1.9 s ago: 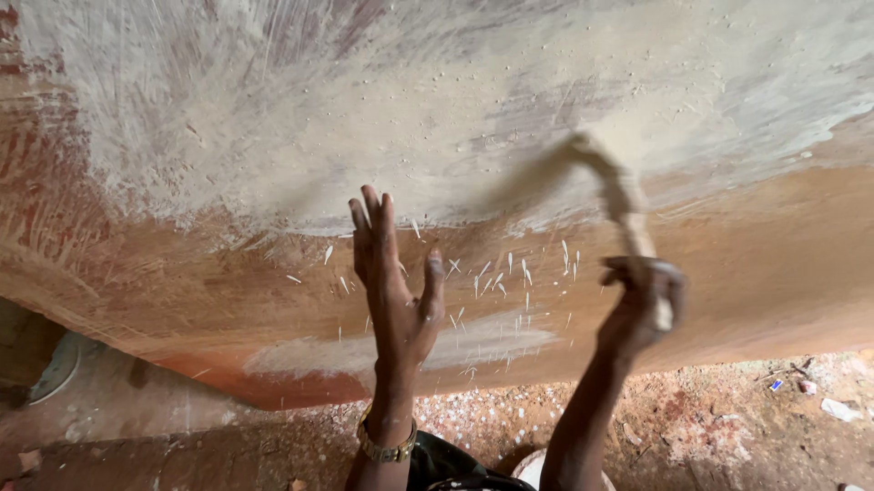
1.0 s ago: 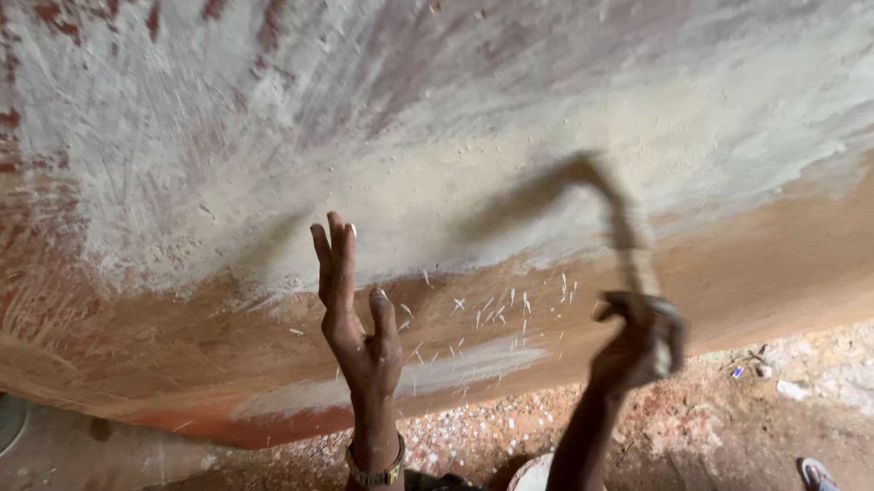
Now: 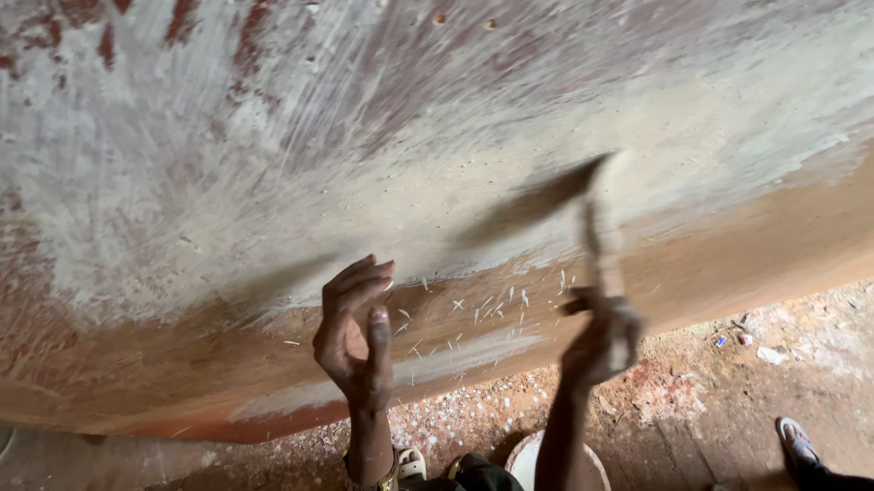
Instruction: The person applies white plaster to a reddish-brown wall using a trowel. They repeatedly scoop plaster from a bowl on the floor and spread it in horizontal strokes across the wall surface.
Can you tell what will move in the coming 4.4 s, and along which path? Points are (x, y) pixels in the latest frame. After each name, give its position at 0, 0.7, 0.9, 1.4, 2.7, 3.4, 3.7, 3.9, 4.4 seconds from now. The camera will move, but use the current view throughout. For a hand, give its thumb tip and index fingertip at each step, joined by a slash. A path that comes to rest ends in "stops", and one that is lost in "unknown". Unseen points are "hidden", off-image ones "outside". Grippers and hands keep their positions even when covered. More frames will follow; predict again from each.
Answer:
plaster-coated brush: (602, 245) (629, 250) (472, 305) (665, 268) (493, 320) (443, 358) (556, 375) (610, 452) outside
left hand: (382, 301)/(388, 281) (403, 299)/(389, 260) (402, 299)/(391, 269) (432, 320)/(413, 284) (340, 355)/(314, 313) (367, 359)/(335, 324) (385, 369)/(338, 349) (422, 417)/(382, 389) outside/(484, 481)
right hand: (612, 309)/(594, 300) (636, 314)/(617, 306) (513, 356)/(501, 346) (667, 327)/(659, 307) (510, 364)/(496, 352) (480, 400)/(467, 382) (586, 419)/(577, 401) (635, 489)/(626, 472) outside

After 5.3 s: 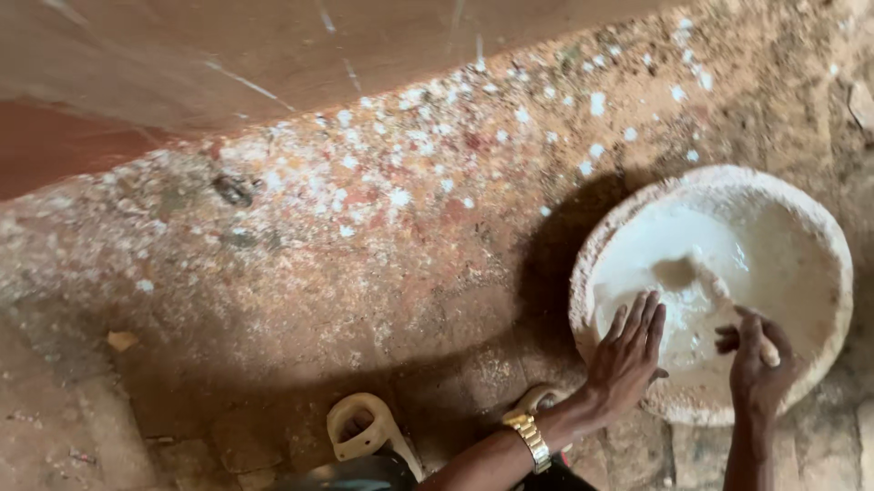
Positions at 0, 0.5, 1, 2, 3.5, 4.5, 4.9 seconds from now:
plaster-coated brush: (716, 291) (677, 326) (704, 374) hidden hidden hidden hidden
left hand: (668, 347)/(665, 281) (600, 286)/(659, 241) (670, 305)/(706, 252) unknown
right hand: (749, 308)/(732, 302) (684, 358)/(680, 345) (737, 420)/(721, 402) unknown

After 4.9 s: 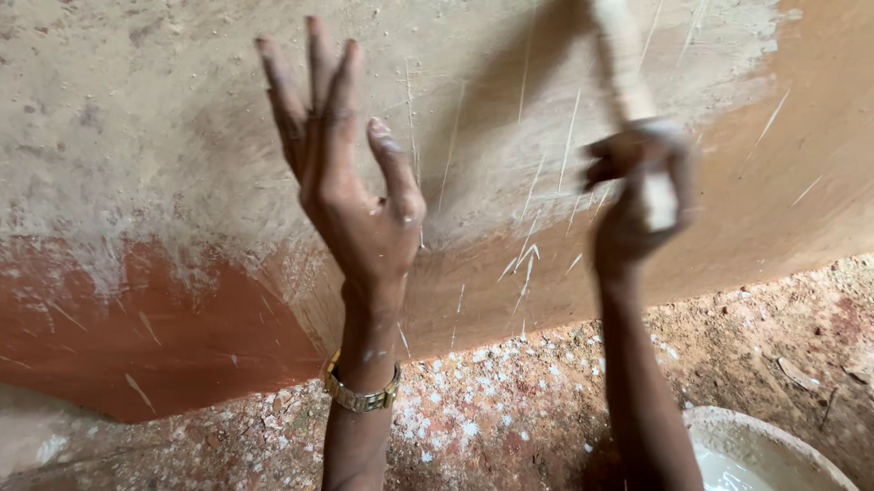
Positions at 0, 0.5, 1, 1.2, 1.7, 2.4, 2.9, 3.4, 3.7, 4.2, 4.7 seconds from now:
plaster-coated brush: (624, 75) (657, 67) (486, 138) (425, 167) (795, 83) (626, 91) (659, 98) (530, 148) (760, 98) (521, 142) (605, 118)
left hand: (359, 113)/(351, 41) (328, 126)/(329, 72) (295, 125)/(254, 74) (288, 151)/(246, 92) (358, 140)/(351, 74) (349, 145)/(348, 77) (372, 139)/(390, 91) (351, 141)/(372, 92) (373, 133)/(384, 89) (380, 132)/(389, 83) (380, 129)/(384, 79)
right hand: (641, 148)/(616, 147) (708, 138)/(669, 131) (496, 209)/(500, 203) (486, 238)/(479, 224) (819, 148)/(807, 120) (703, 130)/(665, 132) (658, 158)/(662, 163) (637, 176)/(601, 175) (853, 134)/(814, 129) (525, 203)/(520, 205) (696, 130)/(664, 144)

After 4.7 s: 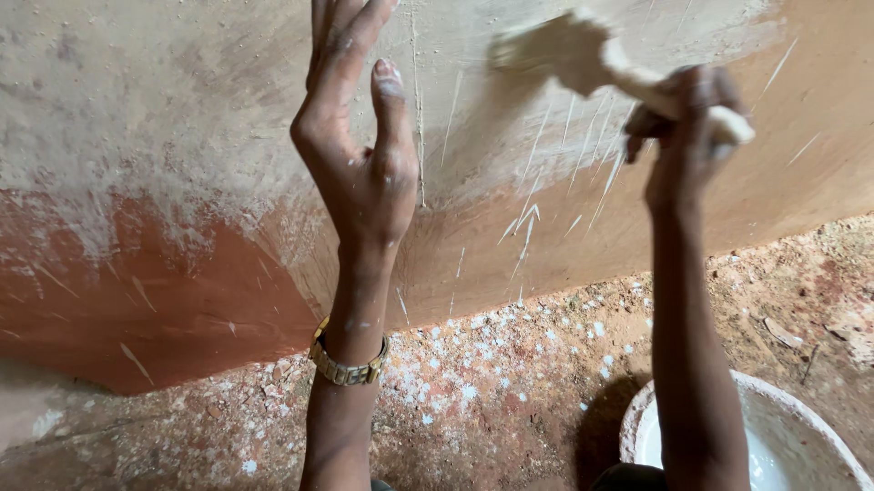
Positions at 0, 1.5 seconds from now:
plaster-coated brush: (610, 65) (684, 64)
right hand: (705, 74)/(670, 92) (790, 97)/(736, 96)

